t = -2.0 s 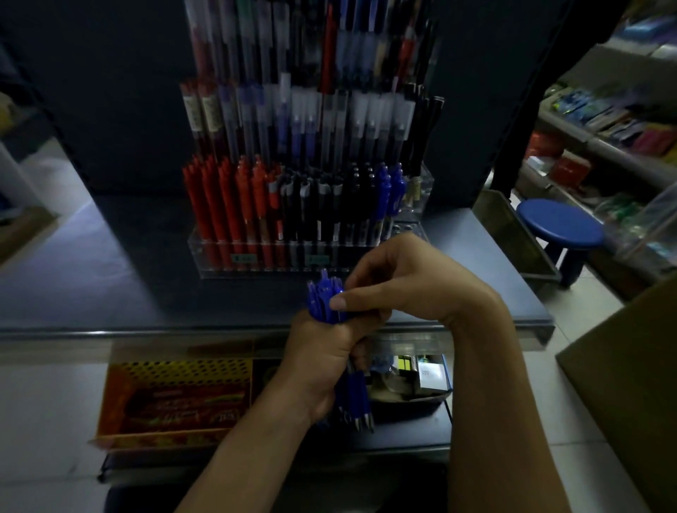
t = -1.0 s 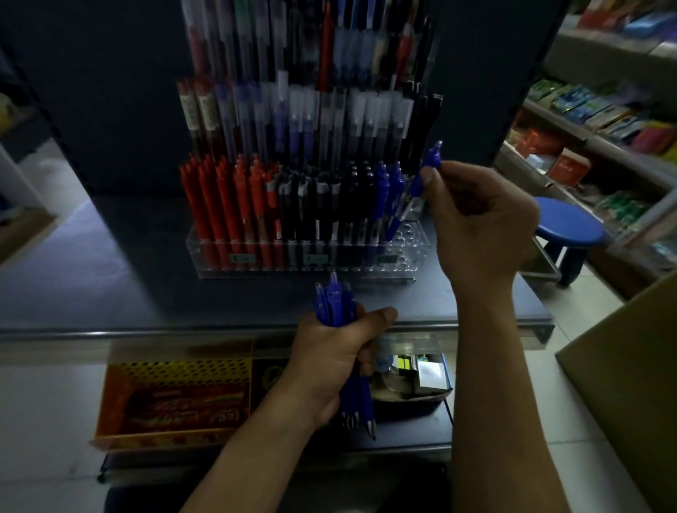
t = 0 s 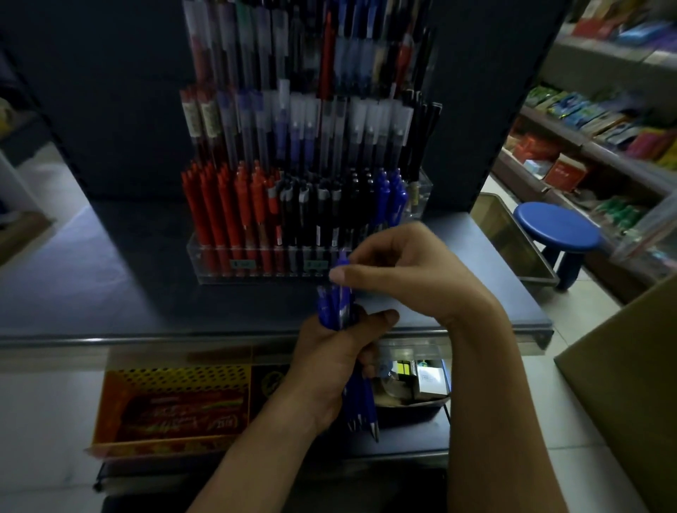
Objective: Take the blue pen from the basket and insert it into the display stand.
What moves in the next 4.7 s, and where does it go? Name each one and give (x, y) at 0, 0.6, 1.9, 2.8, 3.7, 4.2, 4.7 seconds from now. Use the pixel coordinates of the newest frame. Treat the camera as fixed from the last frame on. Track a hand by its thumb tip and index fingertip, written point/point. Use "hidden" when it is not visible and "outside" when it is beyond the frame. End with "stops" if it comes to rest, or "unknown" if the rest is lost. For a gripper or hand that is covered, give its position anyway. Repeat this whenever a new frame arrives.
blue pen: (345, 307) (445, 198) (403, 210) hidden hidden hidden hidden
blue pen: hidden hidden hidden hidden (361, 304) (376, 230) (423, 198)
left hand: (396, 321)/(379, 319) (402, 325)/(368, 332) (403, 323)/(375, 332) (399, 305)/(382, 312) (394, 299)/(384, 318) (375, 279)/(359, 320) (380, 296)/(354, 327)
right hand: (335, 272)/(346, 281) (464, 156)/(465, 152) (412, 208)/(414, 202) (353, 283)/(354, 289) (356, 288)/(365, 296) (385, 200)/(378, 196) (434, 173)/(437, 160)

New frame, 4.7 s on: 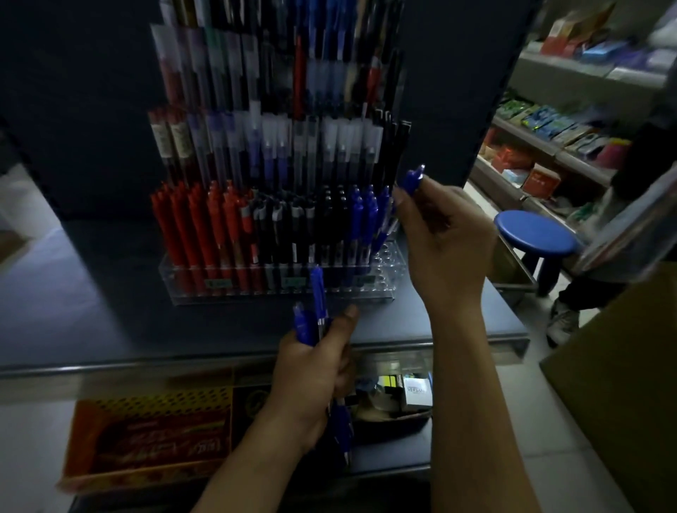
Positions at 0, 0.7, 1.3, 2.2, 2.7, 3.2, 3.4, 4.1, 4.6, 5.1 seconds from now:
bunch of blue pens: (326, 376) (334, 377) (335, 383) (341, 385) (343, 382) (342, 379) (344, 377) (346, 379) (346, 378) (358, 367)
blue pen: hidden hidden (401, 216) (381, 235) hidden hidden hidden hidden hidden hidden
blue pen: hidden hidden hidden hidden hidden (355, 324) (355, 320) (424, 202) (399, 218) (390, 222)
left hand: (355, 313)/(329, 346) (362, 313)/(341, 345) (372, 323)/(351, 352) (376, 323)/(351, 354) (391, 332)/(375, 344) (393, 334)/(369, 354) (390, 332)/(371, 349) (380, 325)/(359, 353) (382, 327)/(358, 352) (354, 338)/(368, 325)
right hand: (404, 191)/(407, 177) (356, 245)/(369, 253) (417, 196)/(407, 202) (384, 233)/(387, 222) (340, 301)/(350, 300) (346, 285)/(346, 285) (356, 291)/(352, 276) (438, 190)/(449, 164) (408, 207)/(407, 185) (396, 226)/(399, 190)

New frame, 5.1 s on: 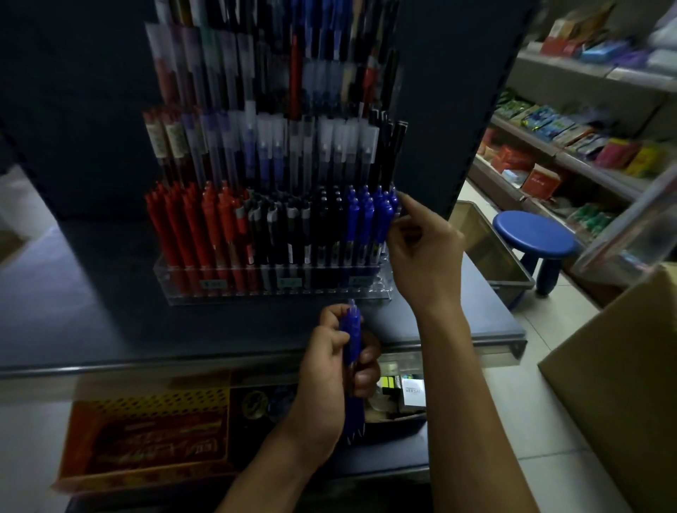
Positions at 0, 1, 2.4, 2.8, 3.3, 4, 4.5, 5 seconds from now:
bunch of blue pens: (353, 368) (343, 337) hidden hidden hidden hidden hidden hidden
blue pen: hidden (353, 316) (415, 206) (410, 208) (400, 211) (386, 223) hidden hidden
blue pen: hidden hidden (341, 341) (342, 340) (345, 340) (355, 337) (369, 339) (372, 290)
left hand: (349, 339)/(363, 326) (325, 296)/(358, 299) (336, 321)/(359, 335) (338, 321)/(358, 338) (341, 320)/(359, 341) (351, 316)/(377, 334) (381, 319)/(387, 300) (388, 326)/(355, 285)
right hand: (393, 227)/(396, 190) (361, 286)/(352, 278) (447, 177)/(453, 165) (440, 180)/(447, 167) (421, 184)/(429, 167) (399, 207)/(400, 193) (379, 229)/(392, 237) (395, 263)/(386, 238)

